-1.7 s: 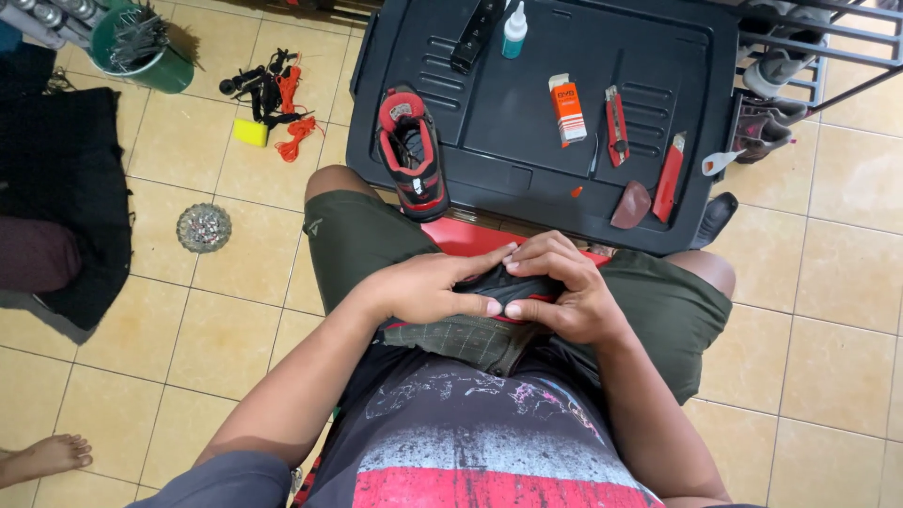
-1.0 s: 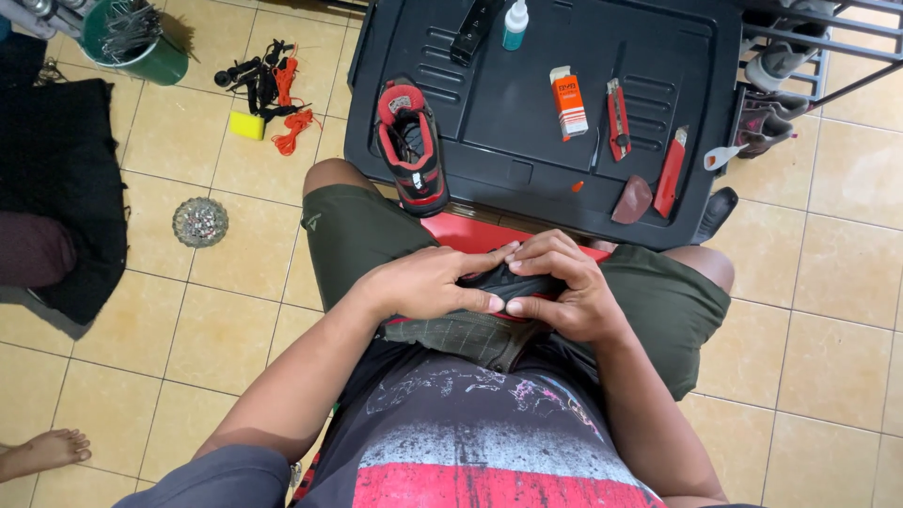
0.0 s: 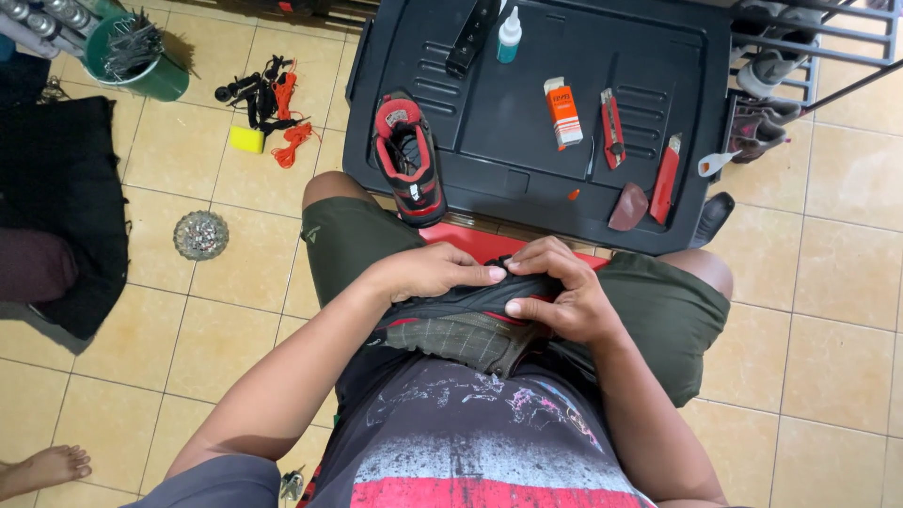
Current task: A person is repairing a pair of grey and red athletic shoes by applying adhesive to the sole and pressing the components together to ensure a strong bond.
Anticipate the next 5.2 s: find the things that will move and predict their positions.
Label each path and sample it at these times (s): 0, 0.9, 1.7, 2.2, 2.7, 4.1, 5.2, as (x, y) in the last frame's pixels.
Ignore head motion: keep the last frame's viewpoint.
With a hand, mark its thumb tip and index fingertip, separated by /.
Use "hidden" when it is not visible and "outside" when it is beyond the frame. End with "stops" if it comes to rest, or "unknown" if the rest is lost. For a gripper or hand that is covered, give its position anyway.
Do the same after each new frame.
right hand: (506, 308)/(513, 272) (524, 247)/(513, 232) (513, 262)/(508, 251) (503, 262)/(506, 256) stops

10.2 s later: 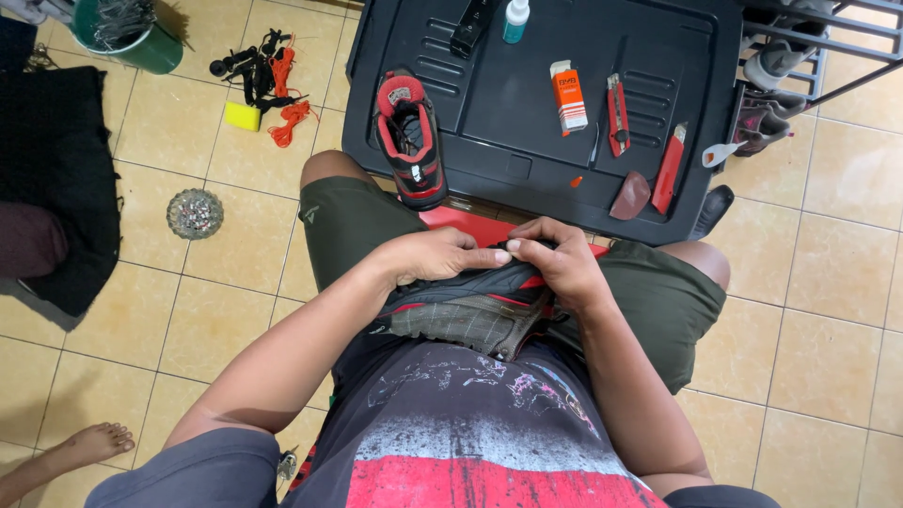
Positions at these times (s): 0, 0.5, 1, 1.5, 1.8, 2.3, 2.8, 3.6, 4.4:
left hand: (508, 262)/(478, 274) (508, 261)/(477, 274) (508, 260)/(478, 273) (508, 260)/(478, 273) (509, 260)/(478, 273) (507, 261)/(478, 273) (507, 259)/(480, 272) (506, 259)/(479, 271) (430, 203)/(430, 190)
right hand: (508, 248)/(513, 240) (507, 248)/(512, 240) (508, 246)/(512, 239) (507, 247)/(511, 240) (507, 247)/(511, 240) (507, 246)/(511, 240) (507, 245)/(511, 238) (508, 239)/(512, 241) (526, 237)/(523, 238)

